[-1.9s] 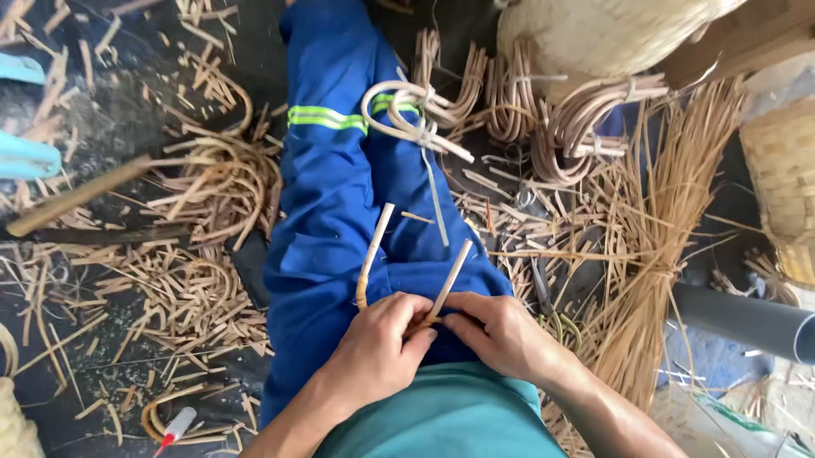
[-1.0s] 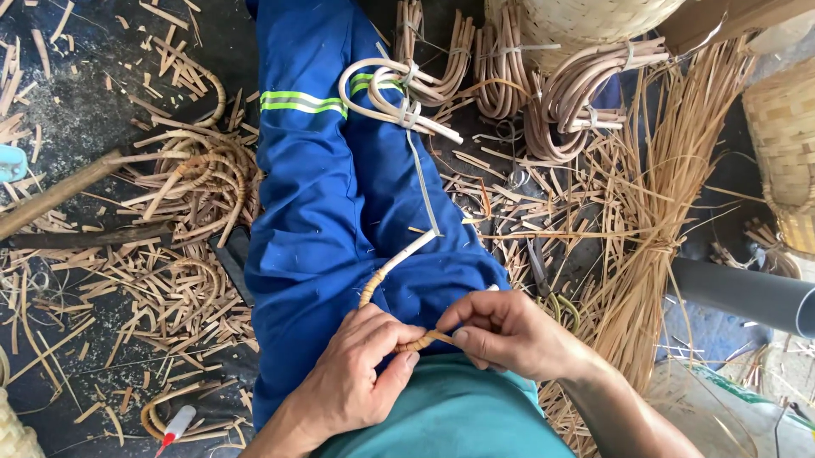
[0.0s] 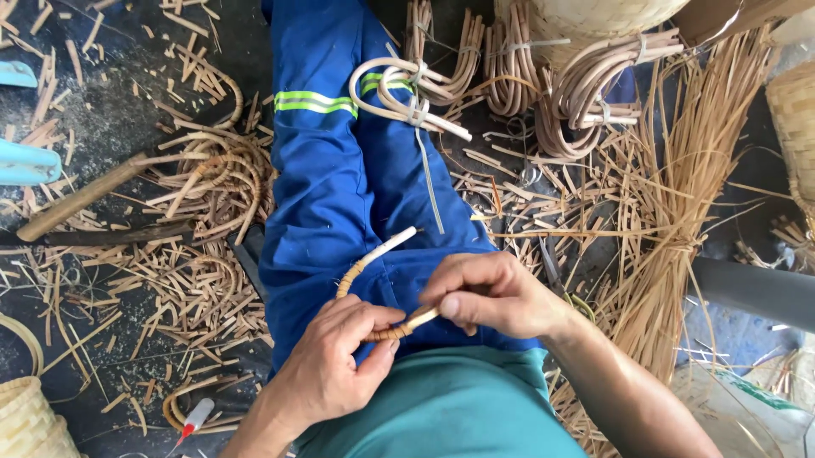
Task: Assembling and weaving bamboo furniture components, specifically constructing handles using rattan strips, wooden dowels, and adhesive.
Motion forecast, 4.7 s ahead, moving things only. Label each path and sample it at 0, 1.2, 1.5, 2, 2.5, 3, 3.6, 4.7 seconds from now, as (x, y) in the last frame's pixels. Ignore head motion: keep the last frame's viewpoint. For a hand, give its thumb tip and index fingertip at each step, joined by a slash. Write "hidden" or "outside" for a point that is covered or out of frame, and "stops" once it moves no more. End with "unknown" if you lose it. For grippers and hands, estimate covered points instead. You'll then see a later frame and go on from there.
U-shaped handle wrapped with rattan strip: (382, 335) (391, 330) (387, 329) (385, 326) (380, 322) (382, 324) (382, 322) (391, 319)
left hand: (393, 343)/(395, 325) (399, 335)/(405, 323) (396, 335)/(403, 316) (396, 331)/(401, 308) (395, 326)/(394, 309) (398, 332)/(401, 305) (398, 329)/(400, 302) (402, 322)/(405, 308)
right hand: (448, 306)/(429, 302) (446, 300)/(437, 301) (434, 297)/(429, 296) (422, 304)/(426, 293) (418, 330)/(410, 296) (423, 307)/(414, 279) (427, 314)/(419, 296) (422, 323)/(426, 291)

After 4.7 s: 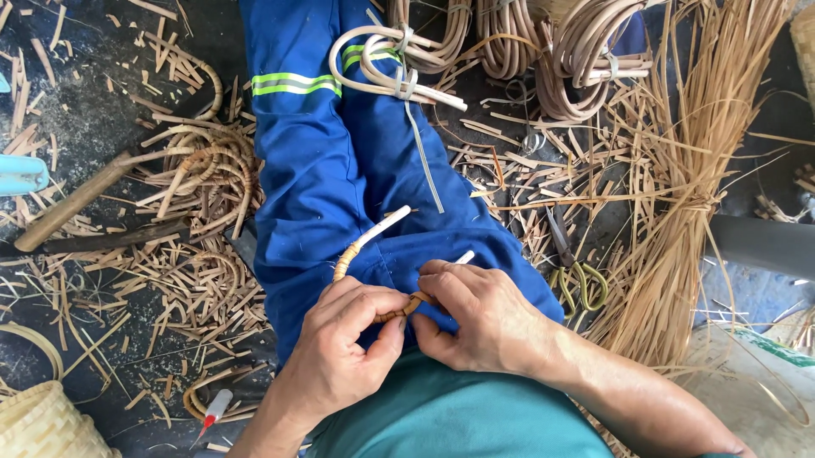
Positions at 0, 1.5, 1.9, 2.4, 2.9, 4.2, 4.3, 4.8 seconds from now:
U-shaped handle wrapped with rattan strip: (387, 316) (384, 316) (380, 313) (381, 314) (386, 313) (397, 305) (402, 304) (390, 295)
left hand: (398, 317)/(399, 304) (401, 318)/(402, 301) (400, 316)/(401, 297) (402, 312)/(400, 297) (404, 314)/(403, 300) (401, 307)/(403, 295) (401, 304)/(405, 293) (397, 298)/(397, 281)
right hand: (420, 317)/(422, 284) (428, 296)/(427, 280) (415, 317)/(419, 283) (430, 304)/(426, 287) (428, 306)/(421, 282) (428, 293)/(427, 265) (426, 298)/(426, 278) (419, 296)/(416, 277)

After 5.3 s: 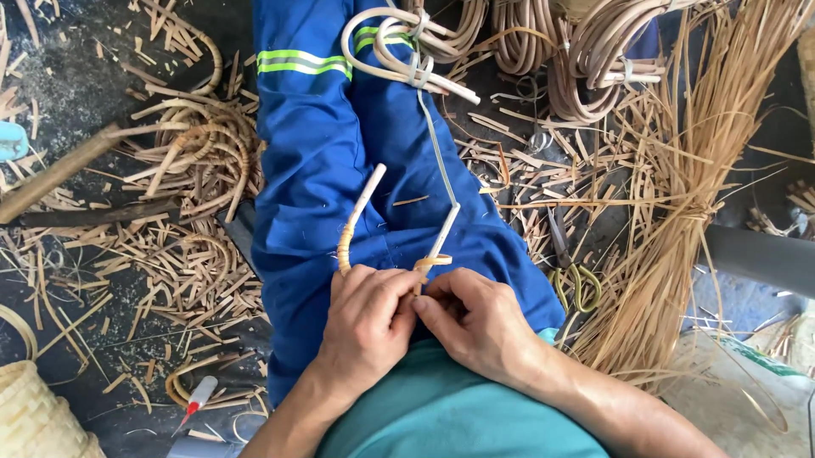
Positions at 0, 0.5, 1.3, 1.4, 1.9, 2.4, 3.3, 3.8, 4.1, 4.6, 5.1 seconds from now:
U-shaped handle wrapped with rattan strip: (407, 290) (410, 277) (406, 282) (395, 287) (403, 279) (403, 279) (358, 247) (370, 255) (379, 261) (397, 272) (402, 282)
right hand: (421, 305)/(431, 292) (418, 312)/(431, 325) (433, 274)/(435, 268) (438, 280)/(444, 282) (448, 295)/(446, 276) (438, 284)/(429, 272) (431, 268)/(434, 257) unknown

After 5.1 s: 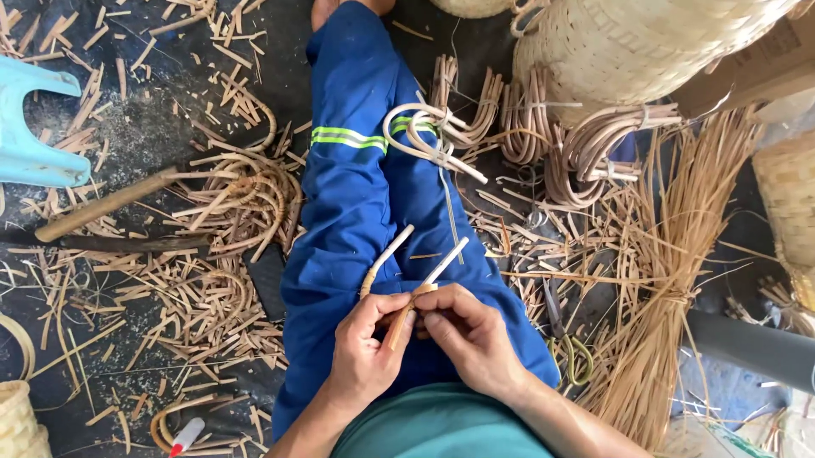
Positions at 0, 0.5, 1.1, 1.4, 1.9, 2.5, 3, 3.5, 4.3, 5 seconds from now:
U-shaped handle wrapped with rattan strip: (405, 308) (418, 322) (407, 336) (408, 324) (386, 332) (385, 324) (386, 316) (382, 301) (376, 316) (381, 309)
left hand: (411, 314)/(407, 300) (413, 336)/(420, 319) (422, 340)/(423, 317) (417, 332)/(416, 311) (387, 341)/(380, 316) (389, 337)/(381, 318) (391, 329)/(384, 304) (376, 312)/(369, 298) (369, 334)/(371, 335) (356, 343)/(357, 310)
right hand: (429, 320)/(418, 307) (438, 322)/(433, 313) (446, 319)/(446, 343) (437, 319)/(432, 328) (406, 331)/(408, 336) (402, 328)/(403, 327) (407, 313)/(413, 318) (394, 302)/(397, 308) (384, 323)/(392, 316) (387, 332)/(381, 318)

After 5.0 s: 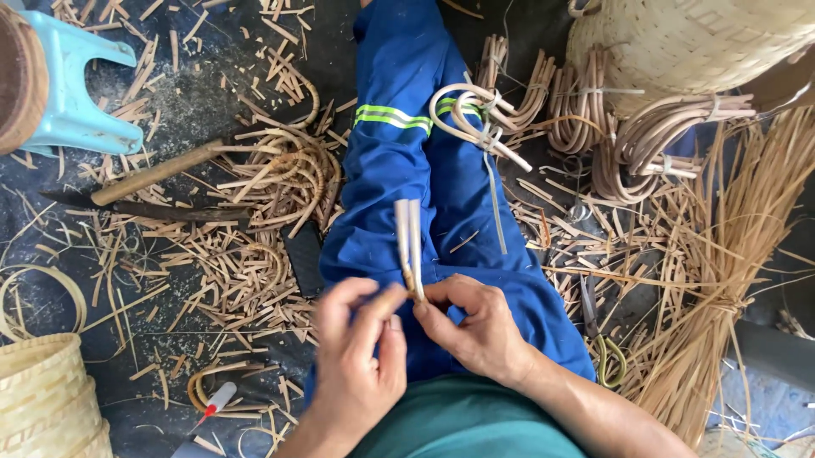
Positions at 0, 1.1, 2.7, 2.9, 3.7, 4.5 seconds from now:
U-shaped handle wrapped with rattan strip: (415, 288) (454, 397) hidden hidden (467, 446) (448, 357)
left hand: (391, 317)/(396, 284) (428, 359)/(434, 363) unknown
right hand: (419, 311)/(414, 296) (455, 379)/(491, 366) outside outside outside (466, 367)/(456, 349)

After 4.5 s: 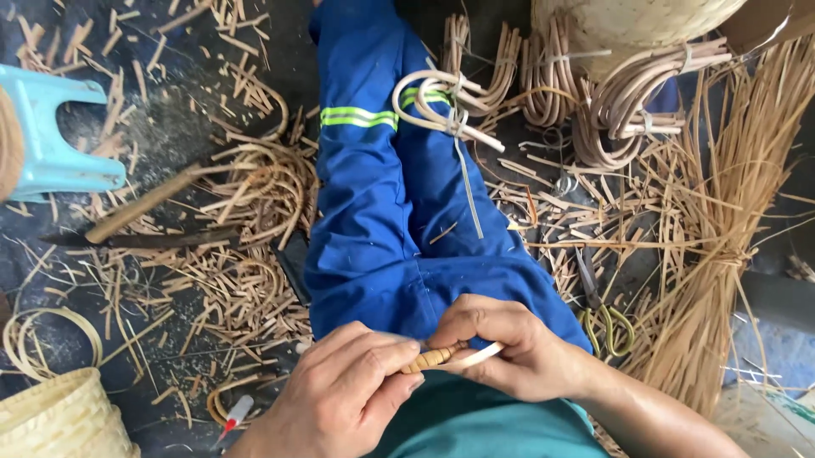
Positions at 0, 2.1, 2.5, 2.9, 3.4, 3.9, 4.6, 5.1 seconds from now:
U-shaped handle wrapped with rattan strip: (428, 360) hidden hidden hidden (434, 420) (429, 422) hidden hidden

